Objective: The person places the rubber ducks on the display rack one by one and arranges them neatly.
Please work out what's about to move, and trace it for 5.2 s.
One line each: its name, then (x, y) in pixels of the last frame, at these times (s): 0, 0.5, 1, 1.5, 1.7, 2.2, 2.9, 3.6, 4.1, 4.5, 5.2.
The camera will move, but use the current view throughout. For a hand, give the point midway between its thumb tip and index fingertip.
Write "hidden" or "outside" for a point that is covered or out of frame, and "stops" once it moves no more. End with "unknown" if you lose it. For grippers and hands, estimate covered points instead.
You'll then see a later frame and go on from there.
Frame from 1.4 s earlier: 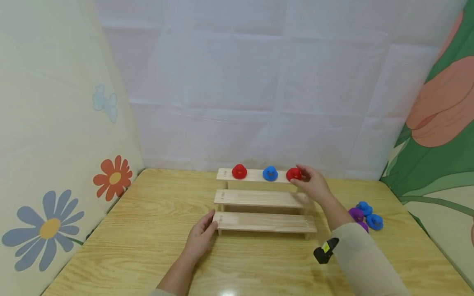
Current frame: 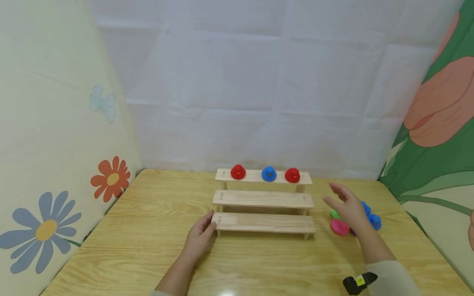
purple rubber duck: (359, 227) (359, 227) (359, 227) (359, 227) (359, 227) (359, 228) (359, 229) (359, 228) (359, 223) (353, 216) (336, 207)
right hand: (309, 187) (327, 198) (335, 209) (339, 216) (340, 218) (339, 221) (338, 222) (339, 222) (338, 217) (333, 211) (317, 202)

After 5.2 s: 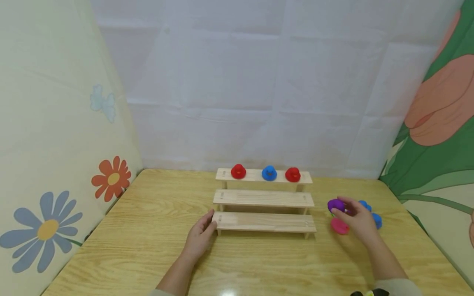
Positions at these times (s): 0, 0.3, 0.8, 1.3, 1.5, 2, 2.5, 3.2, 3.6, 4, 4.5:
purple rubber duck: (336, 206) (326, 203) (313, 200) (296, 197) (289, 197) (275, 196) (263, 195) (246, 193) (240, 194) stops
right hand: (318, 201) (308, 198) (295, 196) (279, 194) (272, 193) (258, 194) (246, 192) (228, 191) (222, 191) stops

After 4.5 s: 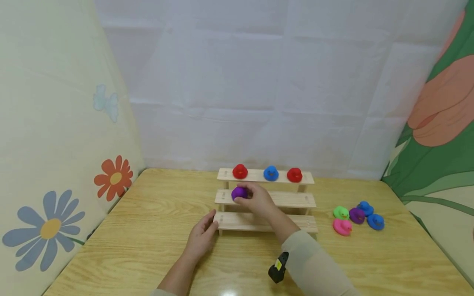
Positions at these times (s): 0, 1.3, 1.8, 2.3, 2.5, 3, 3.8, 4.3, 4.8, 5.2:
right hand: (221, 191) (248, 196) (273, 198) (294, 203) (301, 205) (314, 211) (324, 219) (322, 221) unknown

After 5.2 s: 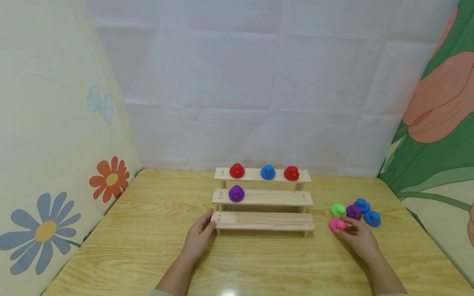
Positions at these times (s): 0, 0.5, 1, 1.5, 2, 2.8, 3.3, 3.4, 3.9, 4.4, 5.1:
pink rubber duck: (337, 224) (337, 223) (334, 220) (330, 213) (324, 205) (304, 197) (291, 195) (288, 195) (277, 194) (270, 194) (267, 194)
right hand: (320, 222) (319, 219) (317, 215) (312, 208) (306, 200) (288, 193) (274, 191) (271, 191) (259, 191) (252, 190) (249, 191)

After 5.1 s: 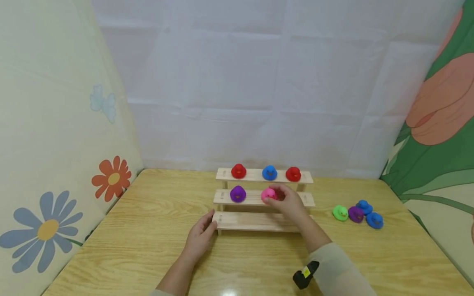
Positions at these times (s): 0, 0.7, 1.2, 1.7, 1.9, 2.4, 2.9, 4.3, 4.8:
right hand: (251, 192) (253, 190) (265, 191) (276, 193) (281, 193) (300, 194) (314, 199) (320, 207) (320, 208)

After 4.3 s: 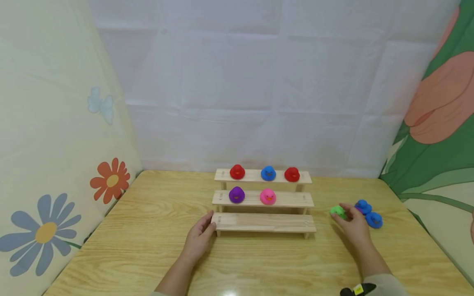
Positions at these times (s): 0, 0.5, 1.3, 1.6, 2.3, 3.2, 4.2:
green rubber duck: (338, 212) (337, 212) (335, 214) (335, 214) (329, 206) (317, 197) (298, 196)
right hand: (319, 207) (319, 208) (317, 210) (317, 210) (313, 203) (302, 193) (282, 193)

